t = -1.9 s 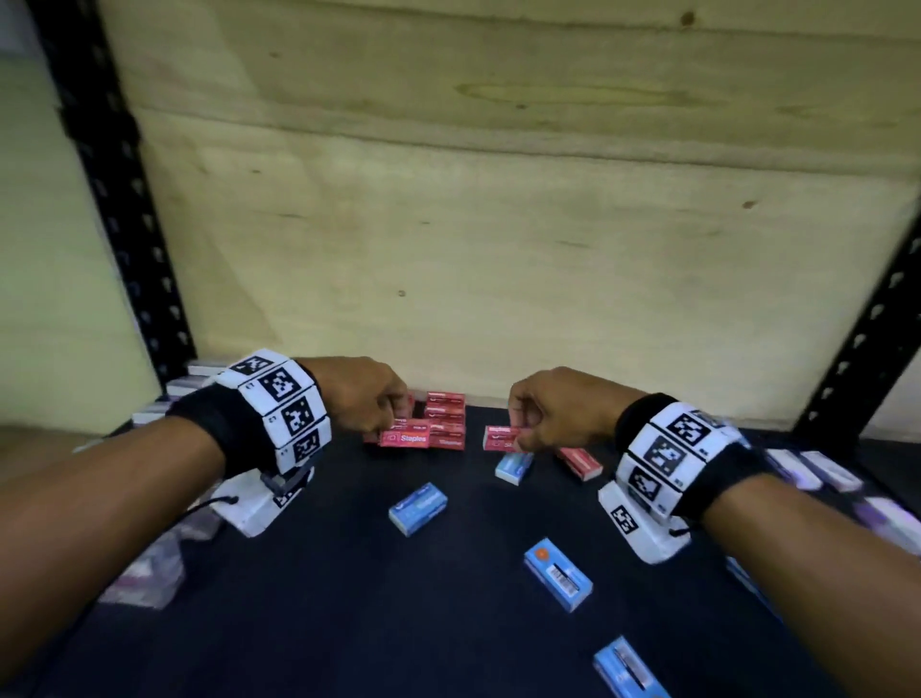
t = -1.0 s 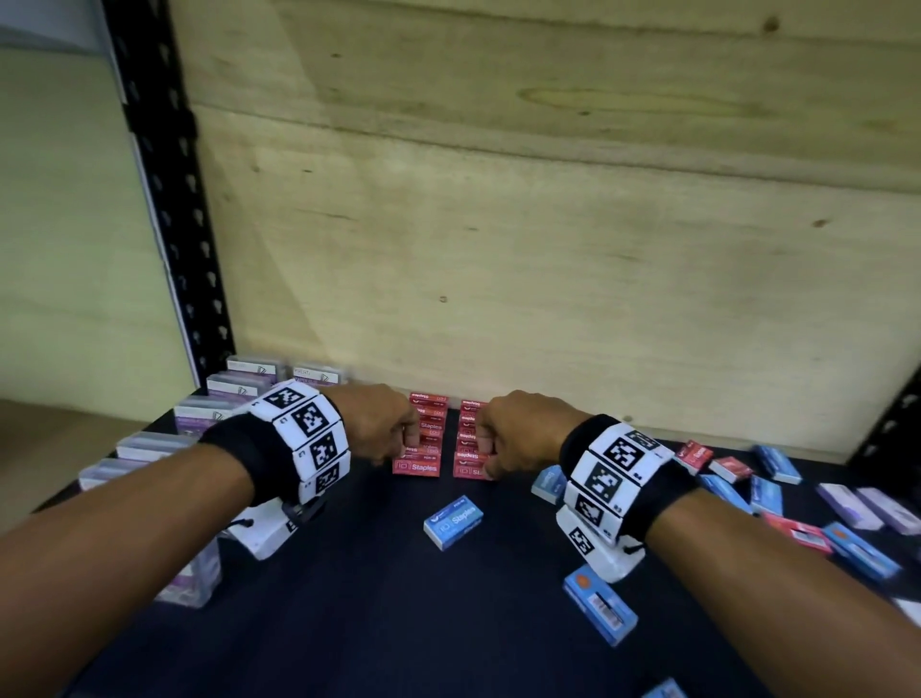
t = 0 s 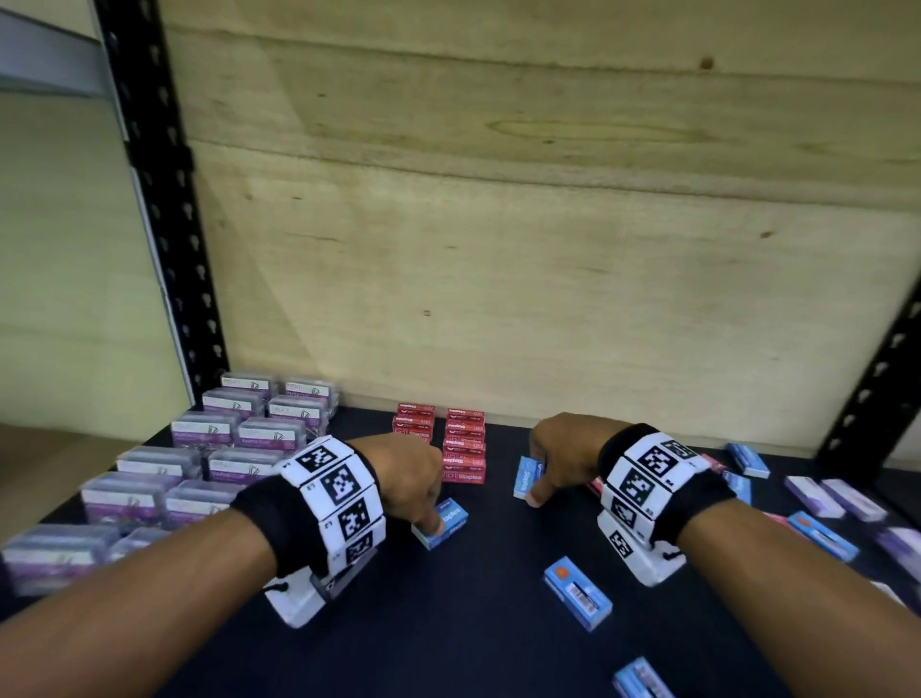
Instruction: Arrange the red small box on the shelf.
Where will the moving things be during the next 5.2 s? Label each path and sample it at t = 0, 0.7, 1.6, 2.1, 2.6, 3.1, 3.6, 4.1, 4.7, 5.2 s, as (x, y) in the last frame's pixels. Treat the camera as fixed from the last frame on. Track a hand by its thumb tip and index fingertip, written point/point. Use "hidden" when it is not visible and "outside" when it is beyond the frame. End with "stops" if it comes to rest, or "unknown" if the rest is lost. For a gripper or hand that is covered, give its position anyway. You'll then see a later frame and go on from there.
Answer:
small red staples box: (596, 485) (596, 485) (596, 485) (602, 482) (607, 479) (608, 475) (596, 476) (510, 474) (391, 501) (395, 504)
small red staples box: (703, 464) (703, 464) (703, 464) (703, 464) (703, 463) (701, 459) (707, 451) (600, 448) (485, 510) (480, 505)
small blue staples box: (442, 522) (459, 533) (588, 539) (623, 551) stops
small blue staples box: (528, 478) (514, 488) (676, 528) (710, 571) stops
left hand: (444, 526)/(418, 517) (449, 550)/(441, 525) (591, 536)/(586, 529) (635, 540)/(628, 536) (620, 499)/(582, 468) (611, 501)/(589, 458) (594, 487)/(587, 456) (499, 478)/(499, 463) (374, 510)/(375, 492) (379, 513)/(379, 486)
right hand: (527, 504)/(544, 468) (533, 521)/(514, 467) (704, 556)/(646, 515) (743, 604)/(679, 552) (710, 479)/(717, 461) (705, 478)/(704, 442) (737, 480)/(685, 440) (612, 451)/(576, 434) (495, 506)/(492, 500) (495, 509)/(501, 490)

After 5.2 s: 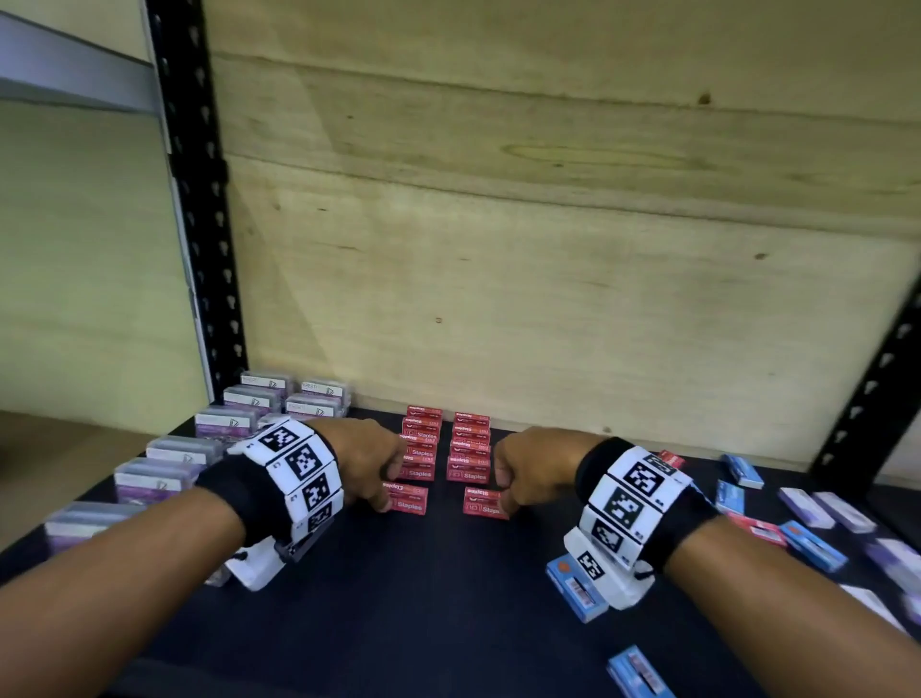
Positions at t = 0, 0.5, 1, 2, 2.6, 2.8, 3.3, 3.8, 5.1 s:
small red staples box: (485, 502) (473, 499) (466, 495) stops
small red staples box: (671, 461) (671, 461) (671, 461) (671, 461) (682, 460) (679, 462) (675, 464) (666, 454) (416, 518)
small red staples box: (760, 530) (760, 530) (760, 530) (760, 530) (755, 530) (748, 530) (746, 520) (746, 512) (487, 525)
left hand: (389, 506)/(390, 481) (392, 490)/(393, 480) (396, 487)/(396, 477) (505, 461)/(495, 440) (683, 475)/(659, 458) (680, 471)/(654, 459) (672, 476)/(675, 448) (664, 457)/(674, 436) (389, 523)/(396, 504)
right hand: (499, 506)/(505, 489) (501, 494)/(498, 491) (491, 491)/(490, 483) (689, 508)/(681, 486) (784, 557)/(769, 514) (772, 553)/(762, 516) (768, 530)/(761, 518) (761, 507)/(756, 513) (491, 524)/(495, 527)

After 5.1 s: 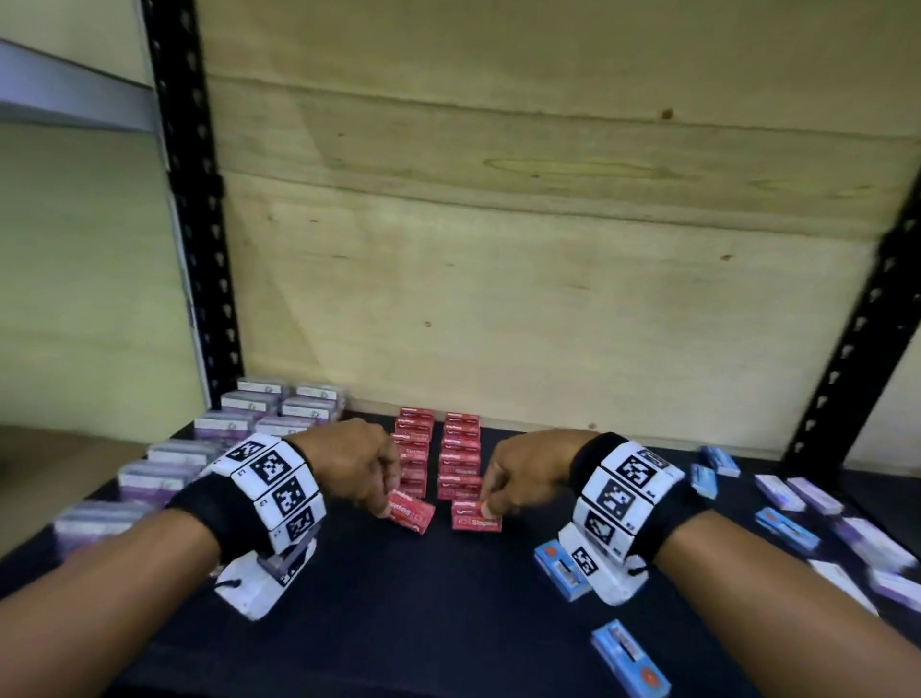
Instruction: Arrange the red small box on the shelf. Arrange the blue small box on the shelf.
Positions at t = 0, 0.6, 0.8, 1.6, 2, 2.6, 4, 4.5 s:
small red staples box: (409, 511) (390, 510) stops
small red staples box: (476, 515) (455, 517) stops
small blue staples box: (587, 453) (587, 453) (587, 453) (587, 453) (587, 453) (581, 454) (547, 442) (546, 439)
small blue staples box: (615, 454) (615, 454) (615, 454) (615, 454) (615, 454) (617, 446) (605, 437) (604, 435)
left hand: (384, 515)/(390, 498) (378, 515)/(376, 500) (386, 510)/(383, 495) (464, 440)/(455, 425) (578, 435)/(571, 414) (563, 440)/(591, 432) (546, 434)/(532, 432) (565, 426)/(555, 419)
right hand: (480, 513)/(484, 517) (464, 518)/(475, 518) (476, 520)/(482, 517) (597, 451)/(599, 442) (630, 455)/(634, 439) (621, 472)/(648, 451) (619, 435)/(623, 430) (620, 435)/(622, 430)

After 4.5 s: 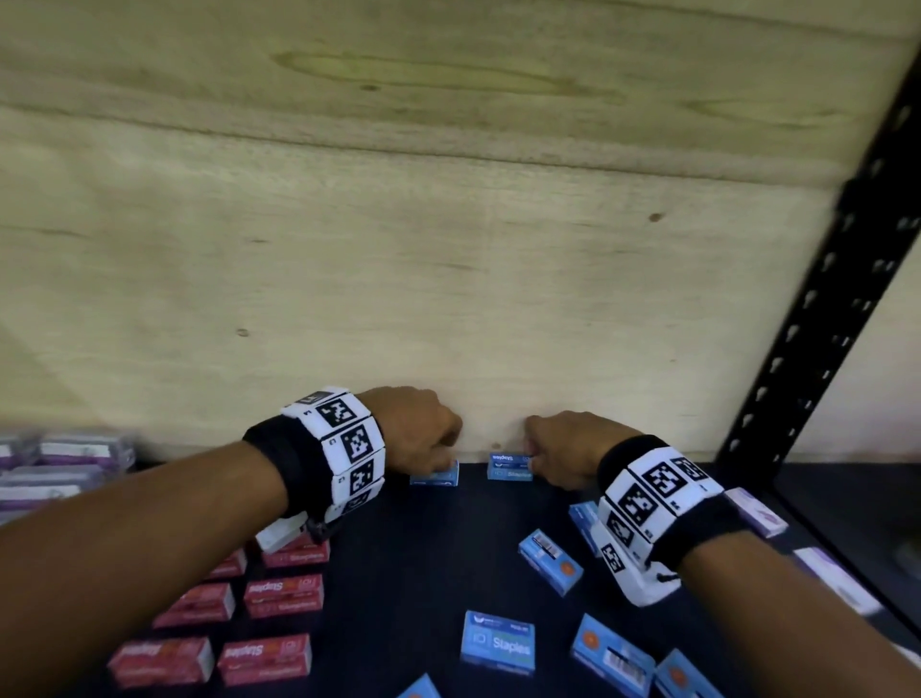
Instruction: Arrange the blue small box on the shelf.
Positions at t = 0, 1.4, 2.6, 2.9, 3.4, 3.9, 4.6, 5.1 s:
small blue staples box: (550, 561) (550, 561) (552, 562) (532, 555) (435, 511) (428, 508) (436, 502) (443, 503)
small blue staples box: (584, 522) (584, 522) (596, 527) (595, 527) (550, 506) (534, 500) (528, 503) (518, 500)
left hand: (457, 460)/(447, 446) (429, 464)/(423, 452) (527, 570)/(554, 530) (516, 562)/(518, 531) (433, 501)/(420, 501) (444, 510)/(453, 476) (432, 487)/(441, 472) (431, 494)/(416, 485)
right hand: (530, 461)/(535, 449) (532, 461)/(534, 452) (613, 562)/(577, 492) (597, 574)/(576, 511) (541, 541)/(550, 504) (543, 509)/(547, 490) (539, 513)/(542, 492) (532, 505)/(536, 489)

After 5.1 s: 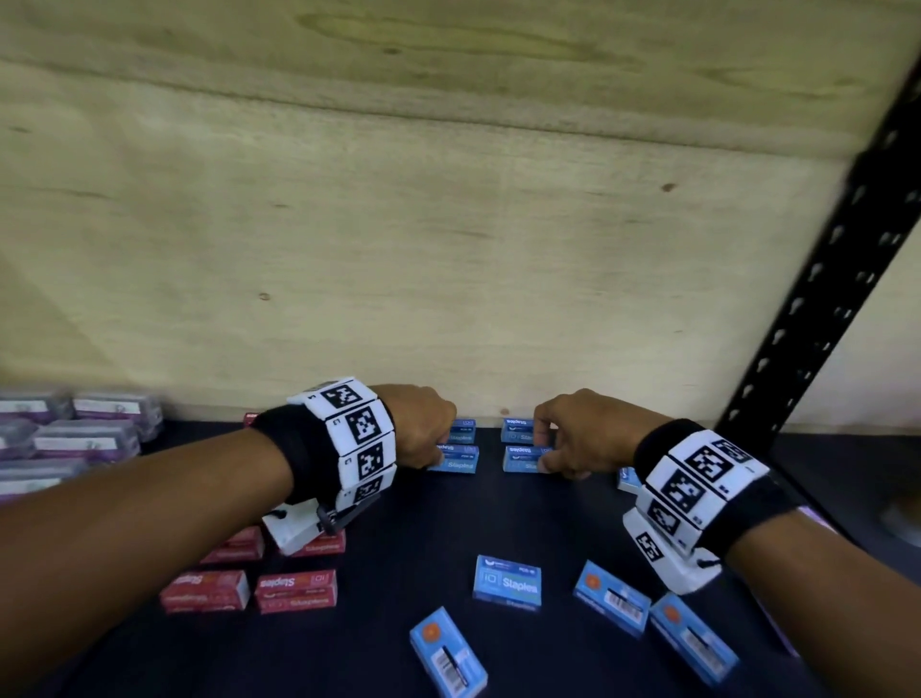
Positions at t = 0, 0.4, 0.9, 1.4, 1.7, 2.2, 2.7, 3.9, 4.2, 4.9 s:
small blue staples box: (508, 581) (508, 581) (508, 581) (510, 583) (480, 567) (461, 567) (469, 499) (474, 513) stops
small blue staples box: (613, 597) (613, 597) (613, 597) (601, 588) (594, 558) (593, 559) (549, 499) stops
small blue staples box: (448, 653) (448, 653) (448, 653) (448, 653) (448, 653) (448, 653) (448, 653) (448, 653) (452, 650) (481, 632)
small blue staples box: (694, 638) (694, 638) (694, 638) (694, 638) (694, 638) (694, 638) (694, 638) (694, 638) (691, 638) (661, 599)
left hand: (443, 453)/(429, 445) (451, 457)/(441, 429) (503, 552)/(494, 516) (505, 615)/(509, 557) (474, 604)/(477, 547) (448, 573)/(448, 538) (456, 498)/(452, 470) (451, 549)/(456, 504) (430, 646)/(469, 606) (469, 647)/(468, 627)
right hand: (538, 465)/(543, 450) (543, 471)/(543, 443) (583, 544)/(595, 515) (610, 626)/(602, 573) (610, 557)/(616, 572) (612, 566)/(607, 554) (564, 495)/(560, 484) (614, 559)/(628, 528) (670, 668)/(672, 588) (684, 637)/(697, 638)

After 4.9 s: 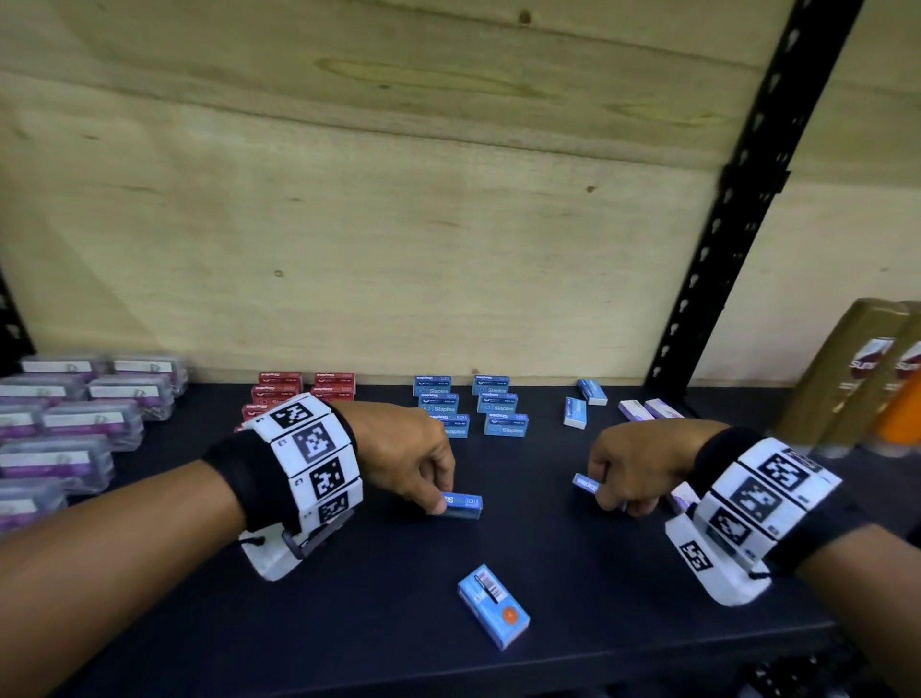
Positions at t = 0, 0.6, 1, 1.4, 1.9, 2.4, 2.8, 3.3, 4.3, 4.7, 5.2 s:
small blue staples box: (459, 505) (450, 491) (452, 451) (455, 451) (457, 451) stops
small blue staples box: (494, 606) (494, 606) (494, 606) (494, 606) (494, 606) (495, 605) (503, 594) (473, 504) (471, 470) (457, 487) (463, 492)
small blue staples box: (590, 485) (590, 488) (528, 452) (516, 449) stops
small blue staples box: (574, 412) (574, 412) (574, 412) (574, 412) (574, 412) (571, 410) (569, 417) (580, 454) (549, 482) (535, 486) (533, 481)
left hand: (451, 506)/(449, 502) (448, 482)/(443, 482) (451, 445)/(443, 442) (452, 446)/(447, 441) (478, 462)/(479, 452) (489, 584)/(519, 562) (481, 594)/(505, 572) (470, 489)/(457, 497) (475, 465)/(502, 446) (462, 489)/(460, 468) (456, 496)/(449, 473)
right hand: (603, 502)/(613, 506) (602, 481)/(600, 490) (531, 448)/(530, 448) (521, 445)/(519, 442) (584, 398)/(579, 396) (564, 428)/(575, 414) (568, 441)/(591, 426) (561, 489)/(570, 464) (560, 481)/(543, 474) (546, 483)/(541, 474) (544, 479)/(539, 471)

